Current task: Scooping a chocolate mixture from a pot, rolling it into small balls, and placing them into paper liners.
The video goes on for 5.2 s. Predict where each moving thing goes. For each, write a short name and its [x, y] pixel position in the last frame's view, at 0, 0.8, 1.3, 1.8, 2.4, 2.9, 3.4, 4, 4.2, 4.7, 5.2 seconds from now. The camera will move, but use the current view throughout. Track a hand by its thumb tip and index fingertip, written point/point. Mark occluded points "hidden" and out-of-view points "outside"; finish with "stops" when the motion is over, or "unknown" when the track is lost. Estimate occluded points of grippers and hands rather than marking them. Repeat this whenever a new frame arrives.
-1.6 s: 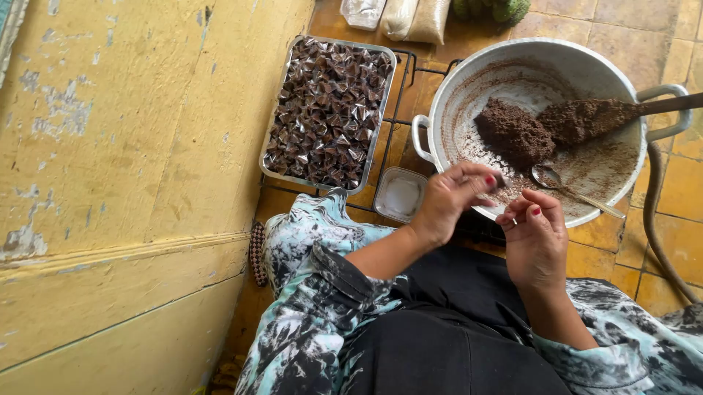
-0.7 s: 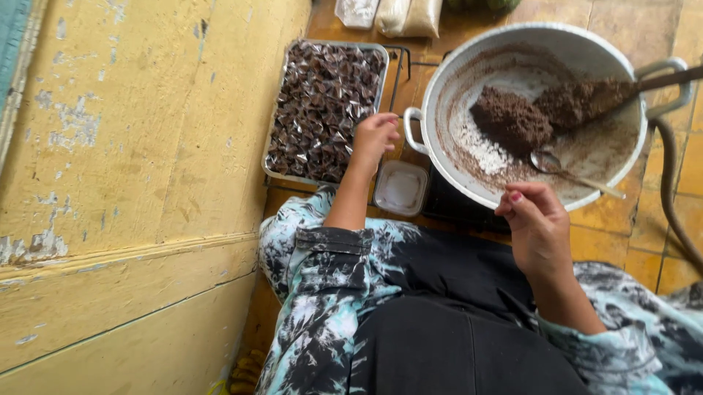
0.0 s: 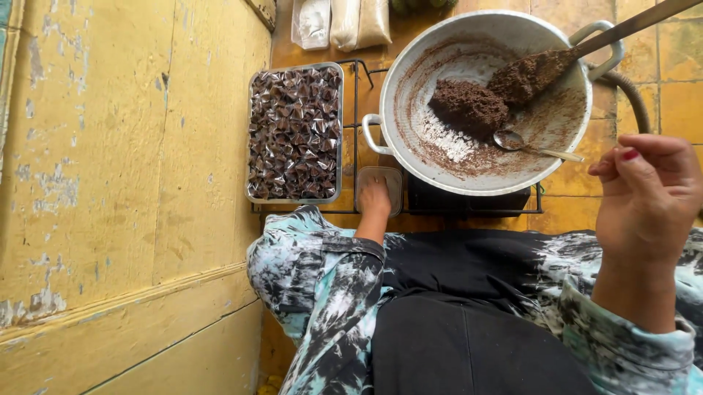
metal spoon: [533, 149] [529, 148] [507, 142] [472, 122] [452, 126] [453, 126] [448, 136] [445, 155] [453, 150] [459, 153] [447, 156]
clear wrapper for chocolate ball: hidden hidden [365, 164] [356, 135] [353, 141] [358, 145] [363, 147] [358, 142] [357, 144] [361, 141] [366, 144]
left hand: [380, 188]/[379, 177] [376, 194]/[377, 193] [358, 161]/[368, 157] [348, 129]/[357, 121] [346, 135]/[353, 127] [353, 141]/[354, 125] [357, 139]/[362, 124] [351, 137]/[356, 122] [350, 138]/[356, 123] [352, 140]/[359, 123] [358, 142]/[364, 123]
right hand: [623, 152]/[630, 144] [559, 149]/[586, 148] [515, 139]/[516, 138] [470, 138]/[471, 129] [452, 143]/[452, 138] [457, 144]/[455, 139] [454, 150]/[452, 148] [457, 166]/[454, 162] [460, 165]/[456, 163] [466, 167]/[465, 164] [458, 168]/[456, 165]

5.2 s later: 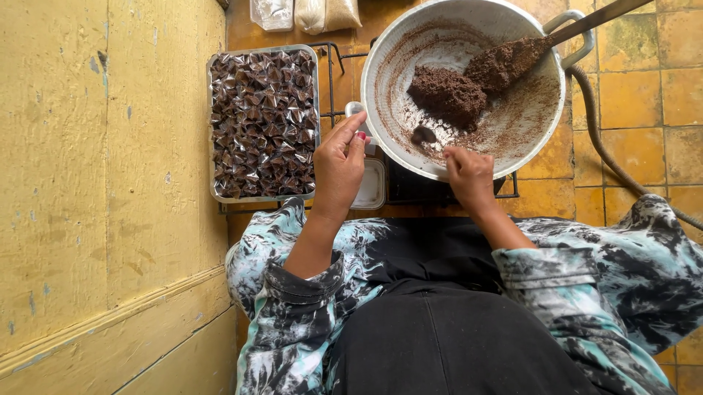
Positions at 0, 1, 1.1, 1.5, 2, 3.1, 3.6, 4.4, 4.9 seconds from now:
metal spoon: [437, 146] [443, 133] [448, 125] [457, 138] [436, 147] [463, 154] [492, 149] [510, 155] [510, 155]
clear wrapper for chocolate ball: [367, 136] [376, 135] [382, 134] [397, 135] [405, 136] [396, 130] [414, 141] [430, 165] [428, 170]
left hand: [358, 134]/[365, 113] [372, 138]/[378, 114] [380, 139]/[385, 114] [395, 146]/[397, 111] [411, 151]/[402, 112] [398, 145]/[384, 111] [405, 160]/[395, 115] [417, 163]/[415, 137] [409, 161]/[416, 137]
right hand: [449, 158]/[446, 155] [465, 141]/[458, 134] [470, 142]/[465, 130] [465, 169]/[459, 156] [452, 166]/[445, 160] [464, 159]/[460, 151] [503, 153]/[503, 148] [446, 173]/[441, 157] [442, 170]/[432, 158]

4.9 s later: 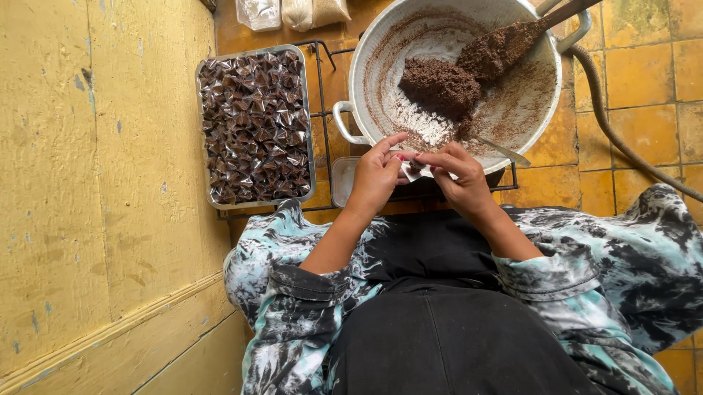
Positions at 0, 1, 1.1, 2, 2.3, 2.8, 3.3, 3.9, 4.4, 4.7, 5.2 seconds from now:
clear wrapper for chocolate ball: [416, 167] [426, 165] [427, 165] [449, 179] [432, 171] [435, 177] [438, 182] [436, 168] [432, 188] [433, 188] [426, 169]
left hand: [397, 158]/[403, 132] [420, 162]/[421, 144] [420, 161]/[421, 145] [432, 194]/[442, 168] [420, 176]/[424, 155] [426, 180]/[431, 163] [435, 181]/[439, 166] [429, 170]/[431, 155] [426, 176]/[431, 170] [427, 174]/[429, 172] [418, 160]/[420, 151]
right hand: [431, 166]/[419, 154] [432, 172]/[436, 161] [433, 169]/[436, 162] [470, 176]/[463, 162] [449, 183]/[450, 172] [445, 173]/[436, 147] [451, 174]/[417, 150] [437, 176]/[448, 158] [443, 172]/[442, 177] [440, 172]/[439, 176] [433, 175]/[432, 156]

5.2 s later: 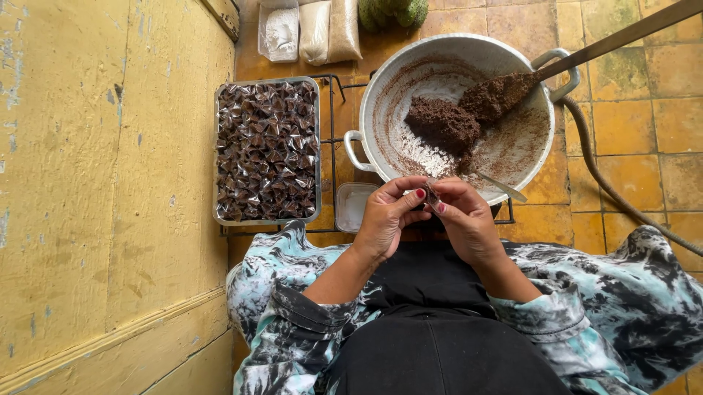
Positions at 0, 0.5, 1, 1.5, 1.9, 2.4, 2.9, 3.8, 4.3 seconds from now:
clear wrapper for chocolate ball: [431, 197] [433, 198] [438, 198] [431, 194] [438, 200] [440, 201] [443, 200] [211, 155] hidden
left hand: [424, 188]/[426, 180] [428, 193]/[429, 184] [434, 196]/[434, 188] [423, 190]/[421, 175] [434, 196]/[434, 187] [434, 198]/[432, 189] [436, 197]/[434, 188] [191, 160]/[205, 150] [223, 159]/[230, 161]
right hand: [436, 203]/[436, 186] [440, 198]/[441, 185] [445, 197]/[447, 191] [446, 192]/[439, 189] [445, 194]/[445, 193] [446, 196]/[445, 197] [451, 195]/[449, 194] [455, 194]/[450, 193] [459, 193]/[453, 193]

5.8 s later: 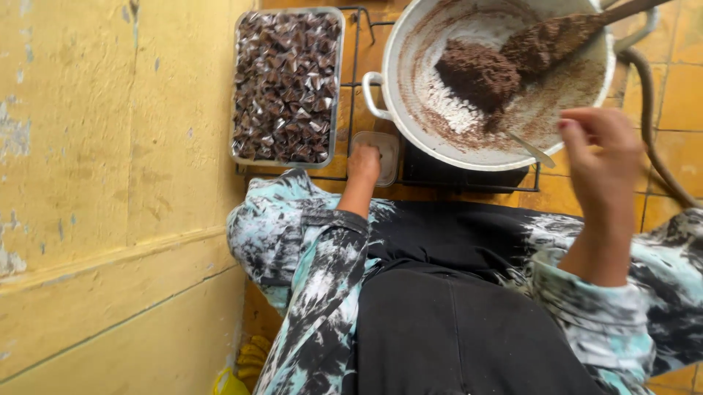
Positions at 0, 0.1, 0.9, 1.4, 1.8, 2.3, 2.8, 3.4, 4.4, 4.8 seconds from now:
metal spoon: [521, 142] [521, 142] [518, 136] [512, 134] [516, 133] [517, 122] [514, 121] [508, 109] [455, 84] [457, 89]
clear plastic wrapper: hidden hidden hidden hidden hidden hidden [363, 151] [349, 137] [343, 87] [348, 88]
left hand: [377, 156]/[373, 154] [372, 149]/[368, 146] [385, 151]/[376, 158] [386, 166]/[384, 149] [381, 180]/[380, 148] [378, 178]/[381, 146] [363, 165]/[365, 138] [343, 135]/[361, 131] [339, 86]/[345, 72] [342, 87]/[349, 75]
right hand: [566, 120]/[561, 118] [540, 135]/[548, 126] [532, 151]/[534, 139] [525, 147]/[524, 138] [520, 140]/[516, 131] [519, 131]/[518, 122] [518, 131]/[517, 121] [510, 124]/[509, 117] [458, 108]/[455, 98] [466, 106]/[464, 100]

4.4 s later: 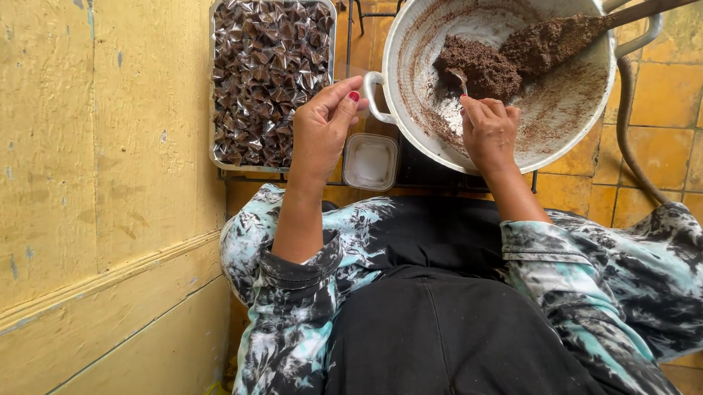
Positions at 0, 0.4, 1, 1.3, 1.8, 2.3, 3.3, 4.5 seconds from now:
metal spoon: [464, 86] [464, 90] [472, 96] [473, 100] [462, 113] [490, 109] [484, 119] [454, 134]
clear plastic wrapper: [360, 97] [365, 97] [367, 99] [369, 97] [365, 98] [362, 90] [387, 113] [420, 119]
left hand: [357, 95]/[361, 79] [359, 97]/[365, 81] [361, 97]/[367, 81] [362, 98]/[367, 82] [350, 105]/[369, 79] [353, 106]/[370, 82] [383, 118]/[394, 94] [422, 130]/[416, 92]
right hand: [465, 110]/[463, 100] [473, 108]/[470, 101] [483, 116]/[480, 109] [481, 121]/[476, 117] [472, 128]/[466, 120] [497, 121]/[495, 115] [519, 139]/[503, 123] [471, 159]/[466, 150]

